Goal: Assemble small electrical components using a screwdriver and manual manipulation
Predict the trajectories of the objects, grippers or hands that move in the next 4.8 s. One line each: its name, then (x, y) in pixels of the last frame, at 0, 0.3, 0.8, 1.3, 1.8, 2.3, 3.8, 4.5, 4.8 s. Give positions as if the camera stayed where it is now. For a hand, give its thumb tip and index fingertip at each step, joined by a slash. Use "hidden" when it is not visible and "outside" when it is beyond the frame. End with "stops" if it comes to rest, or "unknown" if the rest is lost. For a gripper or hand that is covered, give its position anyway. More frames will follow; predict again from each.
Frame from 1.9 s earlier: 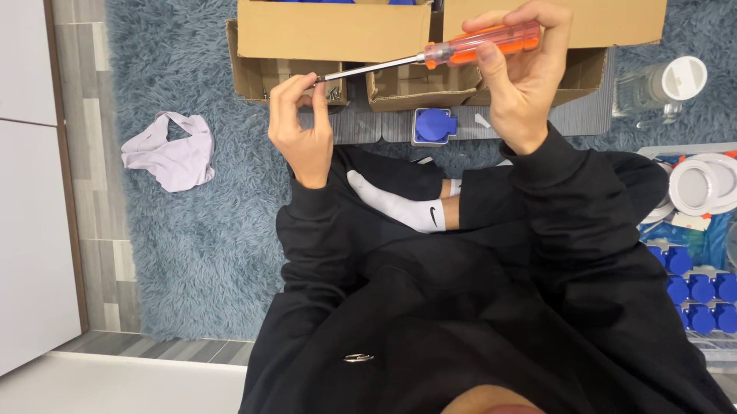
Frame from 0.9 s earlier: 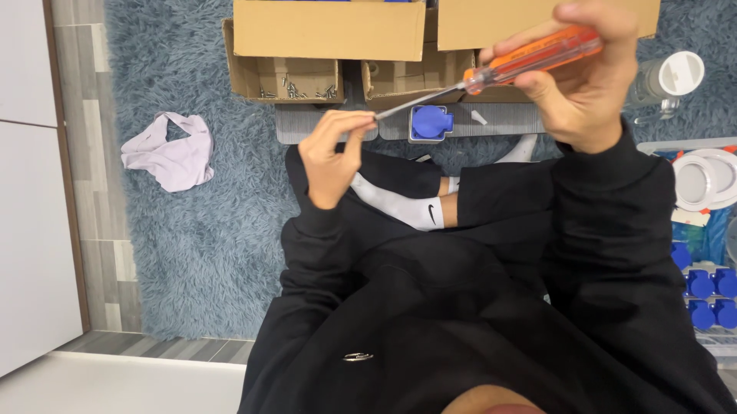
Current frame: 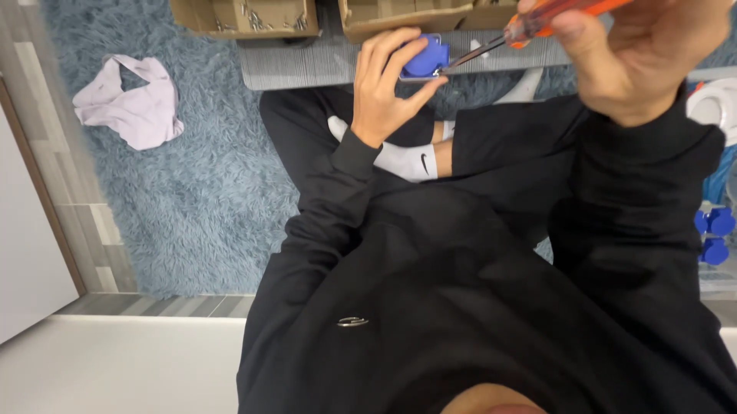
orange-handled screwdriver: (516, 20) (523, 26) (502, 36) (505, 23) (490, 43) (496, 34) (481, 39) stops
small silver screw: (414, 68) (440, 70) (436, 72) (434, 71) hidden hidden hidden hidden hidden

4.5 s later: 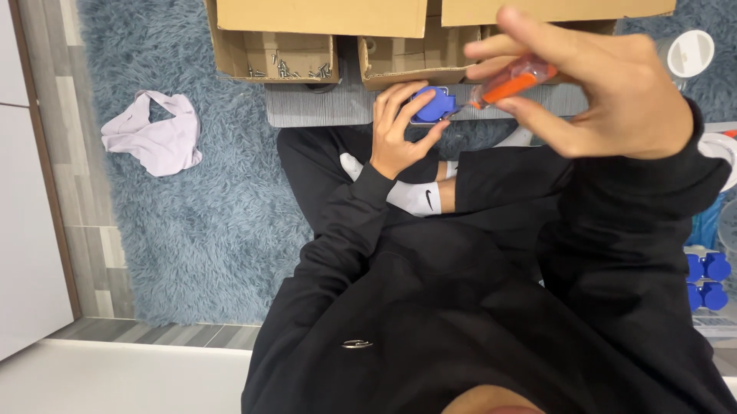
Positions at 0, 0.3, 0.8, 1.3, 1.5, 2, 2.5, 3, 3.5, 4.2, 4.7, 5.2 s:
orange-handled screwdriver: (489, 93) (485, 89) (484, 92) (491, 90) (492, 89) (488, 99) (490, 86) (480, 105) (478, 102) (482, 94) stops
right hand: (513, 104)/(503, 16) (459, 90)/(493, 39) (500, 97)/(490, 23) (459, 98)/(503, 42) (441, 85)/(503, 38) (499, 115)/(487, 47) (439, 89)/(487, 48) (490, 121)/(478, 66) (483, 113)/(468, 77) (481, 108)/(485, 47) (477, 110)/(486, 58) (472, 121)/(495, 58)

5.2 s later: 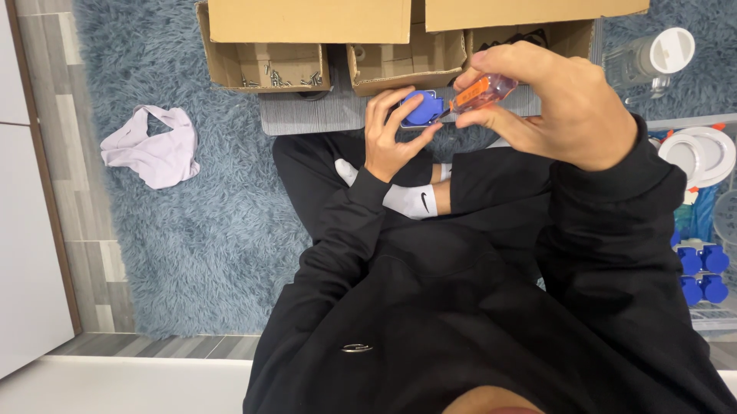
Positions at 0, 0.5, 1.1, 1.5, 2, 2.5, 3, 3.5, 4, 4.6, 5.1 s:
orange-handled screwdriver: (466, 99) (464, 102) (468, 93) (493, 79) (368, 54) (340, 54) (346, 56) (420, 45) (427, 52) (429, 63) (453, 70)
small silver screw: hidden hidden hidden hidden hidden hidden (277, 74) (293, 59) (304, 69) (306, 77) (332, 105)
left hand: (438, 124)/(420, 97) (438, 124)/(420, 98) (436, 124)/(420, 97) (436, 124)/(420, 97) (434, 125)/(419, 101) (427, 128)/(416, 111) (431, 128)/(415, 107) (308, 84)/(281, 63) (308, 74)/(301, 59) (308, 81)/(306, 68) (328, 113)/(333, 99)
right hand: (459, 122)/(478, 61) (457, 124)/(477, 66) (454, 109)/(482, 50) (493, 83)/(560, 25) (384, 64)/(402, 31) (348, 64)/(357, 34) (359, 65)/(373, 30) (453, 47)/(489, 23) (463, 51)/(500, 26) (462, 68)/(504, 39) (479, 72)/(521, 33)

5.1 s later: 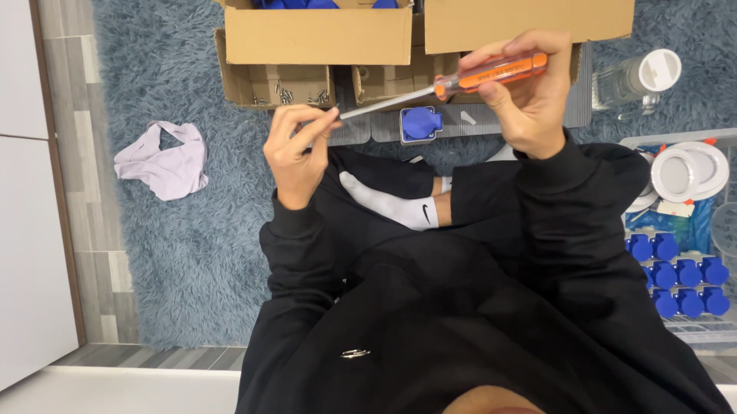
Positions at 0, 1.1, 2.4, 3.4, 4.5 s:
orange-handled screwdriver: (451, 85) (330, 105) (385, 107) (390, 105) (394, 105)
blue-capped electrical socket: (420, 124) (409, 113) (409, 123) stops
small silver screw: (337, 117) (392, 125) hidden hidden hidden
left hand: (334, 124)/(338, 112) (370, 110)/(300, 79) (377, 103)/(394, 75) (396, 111)/(401, 74) (392, 106)/(404, 69)
right hand: (476, 87)/(513, 52) (405, 136)/(416, 106) (402, 142)/(415, 117) stops

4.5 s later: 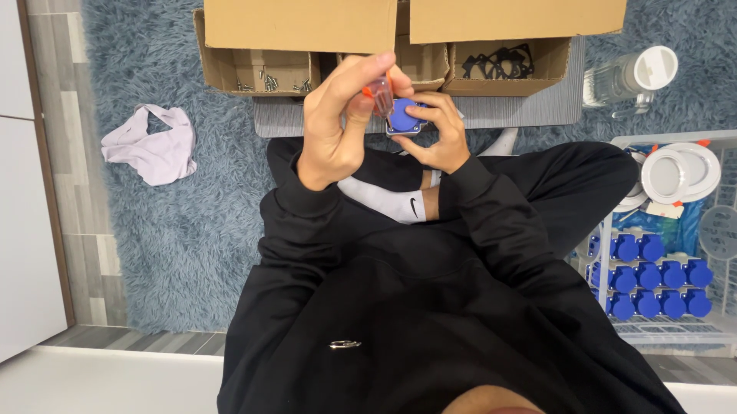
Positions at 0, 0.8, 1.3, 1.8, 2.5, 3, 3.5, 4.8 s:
left hand: (378, 97)/(390, 59) (399, 98)/(394, 60) (391, 96)/(395, 61) (386, 100)/(400, 67) (399, 102)/(400, 65) (389, 97)/(399, 65) (388, 99)/(396, 65) (405, 101)/(392, 59)

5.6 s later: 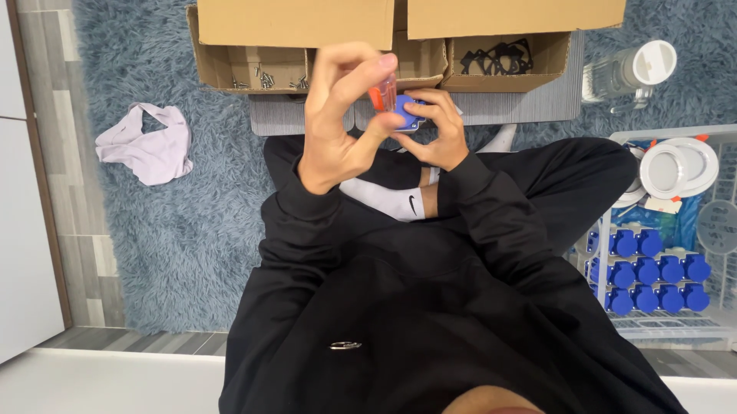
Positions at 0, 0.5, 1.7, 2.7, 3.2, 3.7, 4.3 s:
orange-handled screwdriver: (383, 94) (380, 95) (380, 93) (382, 89) (374, 86) (354, 96) (179, 109)
left hand: (402, 106)/(393, 62) (407, 109)/(391, 63) (383, 97)/(389, 61) (386, 96)/(385, 54) (380, 99)/(374, 53) (387, 113)/(357, 66) (215, 91)/(132, 119)

